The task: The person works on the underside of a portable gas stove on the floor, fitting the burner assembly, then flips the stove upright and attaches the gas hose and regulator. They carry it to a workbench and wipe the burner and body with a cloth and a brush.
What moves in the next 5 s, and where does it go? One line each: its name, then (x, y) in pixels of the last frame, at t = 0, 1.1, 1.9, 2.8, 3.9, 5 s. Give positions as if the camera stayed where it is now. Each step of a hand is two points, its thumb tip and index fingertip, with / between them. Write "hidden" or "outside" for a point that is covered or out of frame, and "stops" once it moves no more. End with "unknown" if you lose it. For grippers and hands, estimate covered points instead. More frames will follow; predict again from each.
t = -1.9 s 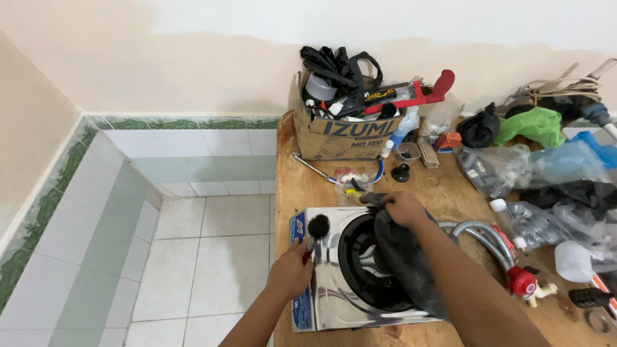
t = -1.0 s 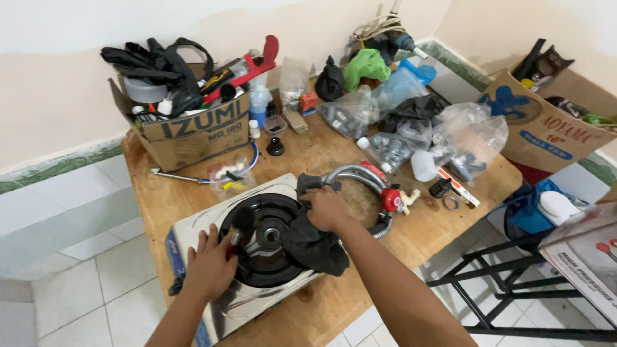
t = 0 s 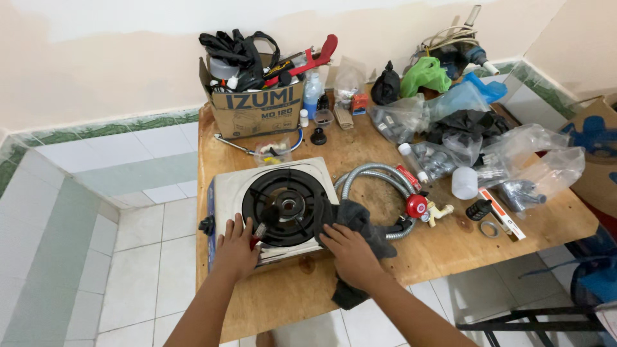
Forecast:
dark grey cloth: (355, 231) (336, 195) (349, 218) (350, 215) (264, 187) (289, 213)
red-handled black bristle brush: (259, 232) (256, 173) (258, 178) (229, 205) (211, 215) (237, 178)
left hand: (258, 246)/(248, 217) (255, 187)/(250, 170) (260, 192)/(254, 173) (238, 218)/(228, 214) (212, 222)/(211, 210) (237, 190)/(221, 170)
right hand: (340, 258)/(324, 236) (299, 169)/(292, 156) (329, 187)/(314, 175) (327, 238)/(313, 230) (213, 197)/(201, 188) (249, 188)/(255, 186)

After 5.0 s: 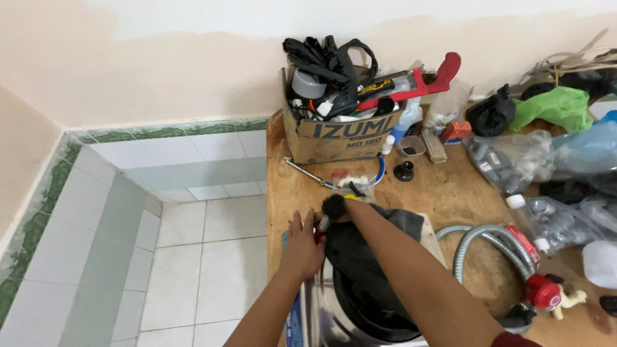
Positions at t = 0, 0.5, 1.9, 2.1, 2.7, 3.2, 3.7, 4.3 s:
dark grey cloth: (366, 255) (386, 262) (392, 312) (325, 318) (368, 313) (310, 328) (328, 296) (329, 281)
red-handled black bristle brush: (324, 222) (324, 219) (331, 339) (321, 337) outside outside (221, 335) (239, 266)
left hand: (323, 238)/(305, 208) (326, 235)/(308, 210) outside/(324, 323) outside/(318, 331) outside/(293, 336) outside (240, 331)/(253, 318) (258, 276)/(266, 265)
right hand: (321, 219)/(325, 213) (410, 204)/(408, 208) outside outside outside outside outside/(266, 334) (299, 288)/(296, 253)

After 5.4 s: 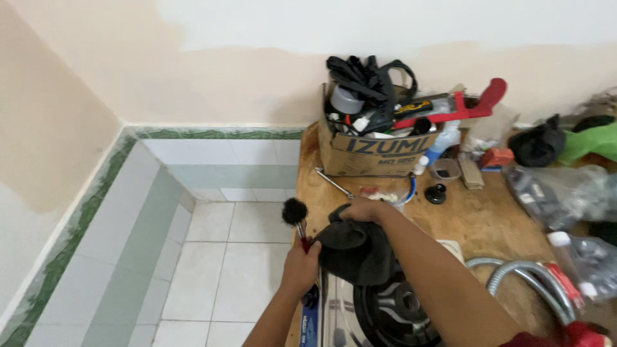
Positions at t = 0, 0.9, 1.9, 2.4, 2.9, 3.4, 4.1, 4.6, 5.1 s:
dark grey cloth: (355, 249) (506, 258) (560, 316) stops
red-handled black bristle brush: (302, 234) (333, 225) (507, 306) (497, 266) (462, 304) (519, 299) (466, 302) (450, 312) (470, 312)
left hand: (318, 242)/(304, 224) (338, 248)/(335, 237) outside/(382, 299) outside/(388, 287) outside/(390, 286) outside/(389, 287) outside/(391, 282) (389, 346)/(385, 279) outside/(378, 281)
right hand: (344, 218)/(350, 215) (559, 300)/(607, 273) (489, 303)/(489, 288) (474, 285)/(469, 276) (458, 307)/(448, 294) (511, 298)/(507, 279) (466, 303)/(456, 275) (449, 305)/(455, 287) (456, 301)/(462, 291)

